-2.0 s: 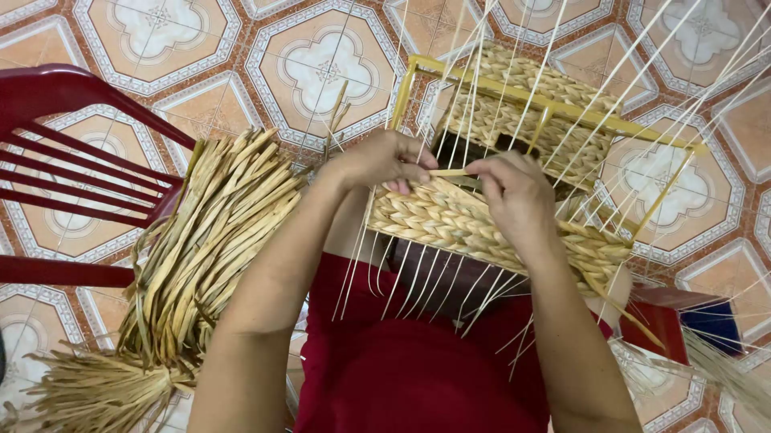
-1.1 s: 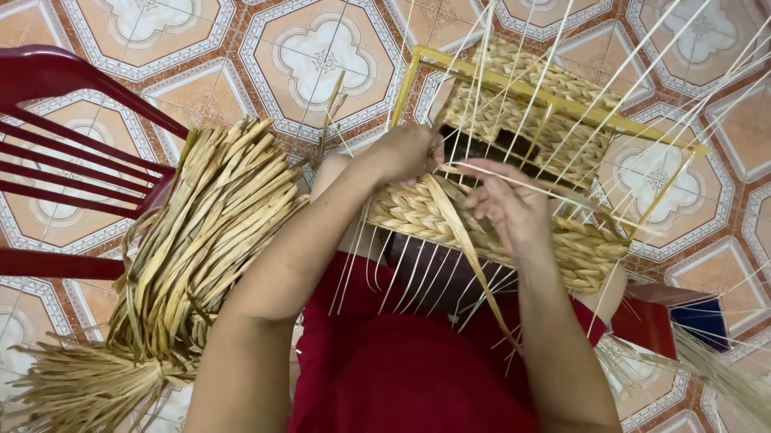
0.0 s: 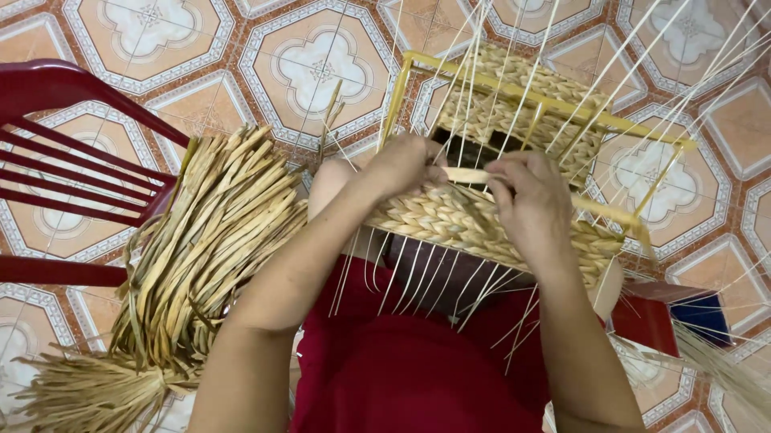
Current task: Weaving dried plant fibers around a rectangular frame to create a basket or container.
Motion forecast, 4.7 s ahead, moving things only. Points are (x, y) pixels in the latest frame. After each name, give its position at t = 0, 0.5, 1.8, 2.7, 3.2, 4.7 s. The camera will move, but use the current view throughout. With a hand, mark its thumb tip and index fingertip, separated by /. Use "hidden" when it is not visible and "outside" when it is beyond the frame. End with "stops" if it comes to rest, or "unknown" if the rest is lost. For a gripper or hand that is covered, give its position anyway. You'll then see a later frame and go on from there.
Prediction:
yellow rectangular basket frame with partly woven side: (500, 196) (507, 198) (516, 194) (513, 197) stops
long dried fiber strand: (566, 200) (574, 135) (551, 244) (574, 253) (569, 260) (583, 204)
left hand: (444, 176)/(440, 175) (435, 172)/(436, 169) (444, 163)/(445, 146) (460, 170)/(449, 170) (456, 173)/(459, 173) (481, 184)/(470, 183)
right hand: (489, 183)/(494, 176) (455, 159)/(453, 152) (461, 221)/(479, 205) (503, 199)/(504, 191) (493, 153)/(488, 152) (507, 191)/(510, 185)

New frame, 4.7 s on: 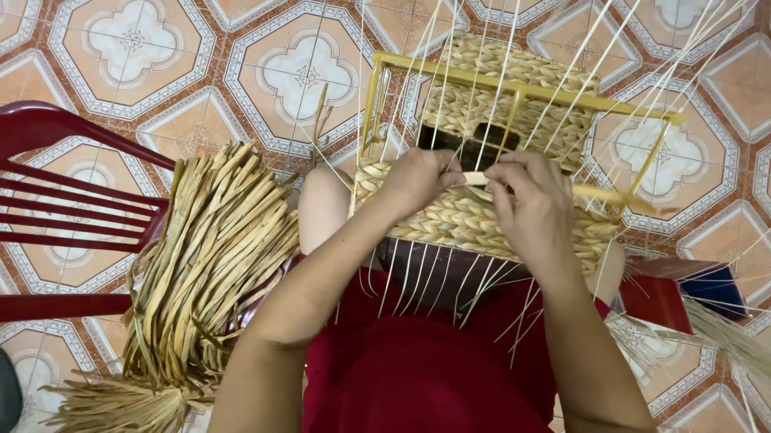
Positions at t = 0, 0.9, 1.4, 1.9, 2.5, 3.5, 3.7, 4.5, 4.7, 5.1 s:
yellow rectangular basket frame with partly woven side: (496, 192) (496, 189) (497, 187) (494, 191) (491, 180) (490, 192) (491, 187) (483, 171) stops
long dried fiber strand: (566, 190) (646, 161) (534, 199) (561, 223) (572, 238) (517, 250) (534, 262) (525, 251) stops
thin dried fiber strand: hidden hidden hidden hidden (534, 129) (544, 182) (536, 177) (523, 164) stops
left hand: (463, 178)/(452, 178) (456, 171)/(457, 169) (446, 136)/(446, 127) (464, 182)/(465, 157) (464, 165)/(454, 169) (476, 172)/(478, 167) (447, 161)/(453, 131) (443, 183)/(447, 174) stops
right hand: (487, 184)/(490, 177) (518, 175)/(514, 157) (501, 201)/(514, 194) (474, 195)/(481, 192) (479, 183)/(480, 175) (499, 190)/(503, 186) (688, 205)/(680, 201) (653, 199)/(646, 200) (649, 211)/(640, 211) (636, 222)/(629, 219)

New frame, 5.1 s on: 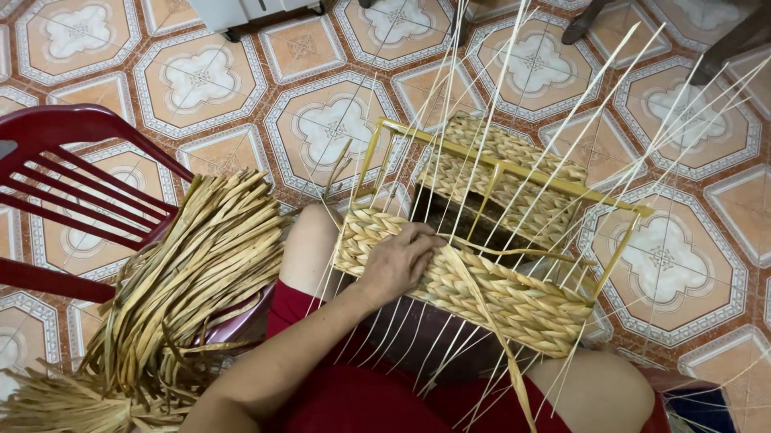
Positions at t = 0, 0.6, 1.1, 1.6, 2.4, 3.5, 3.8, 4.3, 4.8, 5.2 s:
yellow rectangular basket frame with partly woven side: (472, 250) (473, 249) (473, 254) (494, 247) (476, 251) (481, 250) (489, 253) (486, 250) (483, 249) (485, 256)
long dried fiber strand: (500, 334) (500, 333) (499, 340) (494, 338) (494, 338) (499, 343) (504, 347) (500, 350) (482, 350) (543, 246)
thin dried fiber strand: (518, 251) (517, 249) (515, 255) (529, 255) (529, 255) (533, 250) (554, 257) (553, 250) (539, 253) (554, 263)
flat dried fiber strand: hidden hidden hidden (212, 199) (240, 183) (461, 263) (549, 295) (553, 289) (542, 296) (544, 301)
left hand: (433, 253)/(439, 245) (433, 251)/(440, 243) (416, 245)/(425, 238) (223, 195)/(224, 192) (261, 178)/(255, 175) (446, 240)/(449, 234) (469, 232)/(465, 230) (455, 245)/(452, 242) (464, 234)/(463, 225) (480, 251)/(470, 251)
right hand: (633, 331)/(626, 327) (639, 341)/(630, 334) (659, 314)/(648, 306) (650, 323)/(636, 313) (549, 323)/(599, 304) (729, 419)/(719, 402) (504, 266)/(502, 258) (466, 243)/(475, 231) (469, 309)/(479, 301) (528, 257)/(535, 262)

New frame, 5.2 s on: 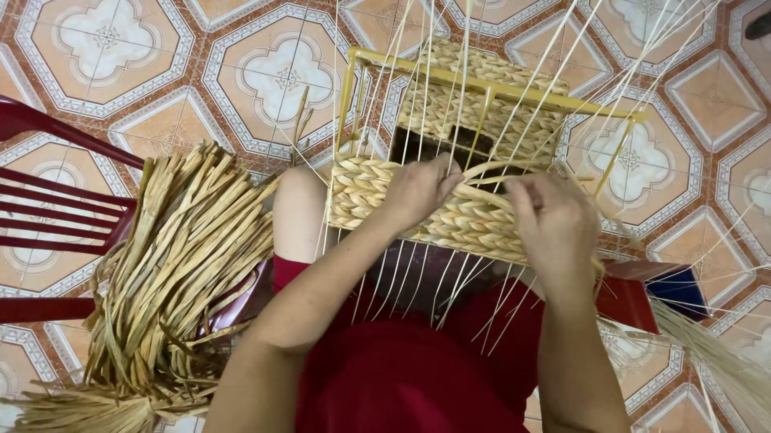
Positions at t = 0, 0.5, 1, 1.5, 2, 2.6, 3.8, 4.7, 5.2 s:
yellow rectangular basket frame with partly woven side: (470, 186) (468, 186) (468, 186) (470, 186) (469, 185) (603, 133) (471, 231) (464, 223) (452, 218)
long dried fiber strand: (524, 165) (492, 84) (480, 57) (516, 226) (518, 235) (630, 219) (586, 328) (536, 290) (536, 292)
thin dried fiber strand: (536, 179) (552, 180) hidden hidden hidden hidden hidden hidden hidden
flat dried fiber strand: (536, 219) (546, 228) (549, 246) (528, 209) (540, 212) (723, 193) (526, 266) (575, 271) (555, 257)
left hand: (464, 182)/(454, 184) (451, 174)/(447, 165) (457, 175)/(457, 171) (336, 189)/(336, 176) (341, 167)/(343, 154) (366, 70)/(366, 38) (342, 188)/(331, 199) (322, 179)/(311, 166) (440, 227)/(455, 217)
right hand: (517, 178)/(525, 182) (474, 161)/(470, 147) (491, 153)/(489, 148) (559, 204)/(557, 197) (591, 225)/(589, 215) outside (577, 281)/(578, 264) (631, 299)/(622, 285) (467, 258)/(486, 241)

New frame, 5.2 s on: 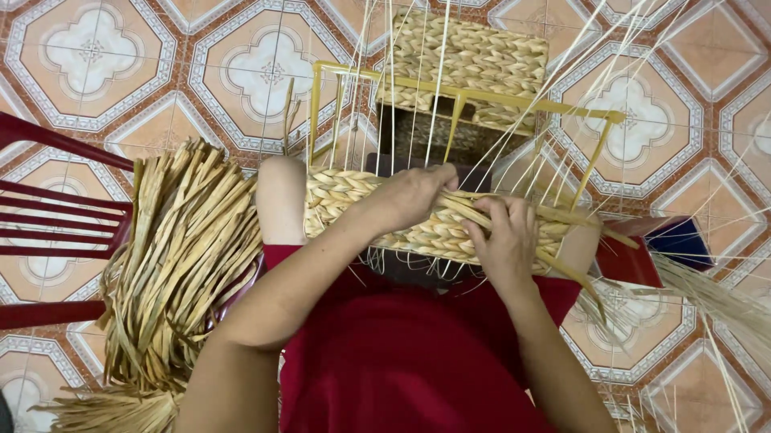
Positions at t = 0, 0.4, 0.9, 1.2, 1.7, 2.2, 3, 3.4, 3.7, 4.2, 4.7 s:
long dried fiber strand: (536, 253) (535, 226) (536, 163) (540, 174) (597, 260) hidden hidden hidden hidden hidden hidden
flat dried fiber strand: (548, 213) (546, 214) (553, 223) (491, 229) (506, 250) (527, 217) (524, 219) (555, 140) (562, 180) (535, 213) (526, 222)
left hand: (435, 195)/(449, 185) (444, 203)/(458, 195) (444, 190)/(441, 185) (448, 185)/(450, 189) (469, 190)/(473, 188) (458, 181)/(464, 180) (453, 173)/(458, 172) (467, 184)/(459, 188) (460, 188)/(460, 190) (476, 197)/(475, 201) (463, 191)/(478, 163)
right hand: (464, 223)/(481, 205) (485, 215)/(477, 199) (472, 181)/(470, 163) (542, 173)/(537, 169) (486, 213)/(496, 184) (472, 221)/(482, 194) (473, 238)/(482, 230) (494, 198)/(490, 192) (512, 165)/(517, 162) (516, 214)/(525, 196) (512, 241)/(525, 221)

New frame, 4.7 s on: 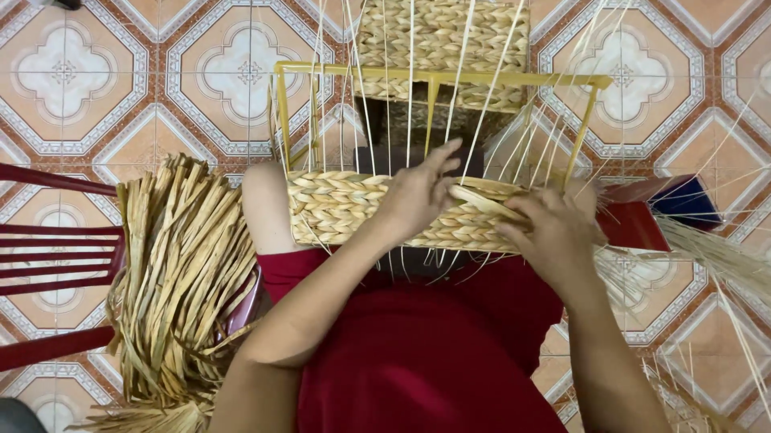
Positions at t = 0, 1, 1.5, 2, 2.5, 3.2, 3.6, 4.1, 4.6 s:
flat dried fiber strand: (512, 207) (551, 144) (531, 199) (543, 204) (535, 196) (563, 122) (538, 195) (522, 222) (545, 162)
left hand: (443, 183)/(455, 151) (469, 181)/(468, 181) (484, 184)/(485, 186) (478, 184)/(470, 165) (491, 200)/(479, 200) (489, 189)/(487, 188) (505, 195)/(509, 190) (472, 178)/(477, 156) (497, 187)/(494, 179)
right hand: (499, 229)/(510, 206) (550, 162)/(538, 159) (531, 200)/(546, 200) (492, 231)/(511, 212) (513, 189)/(514, 180) (548, 185)/(540, 188) (510, 205)/(527, 185) (515, 233)/(528, 219) (524, 200)/(519, 191)

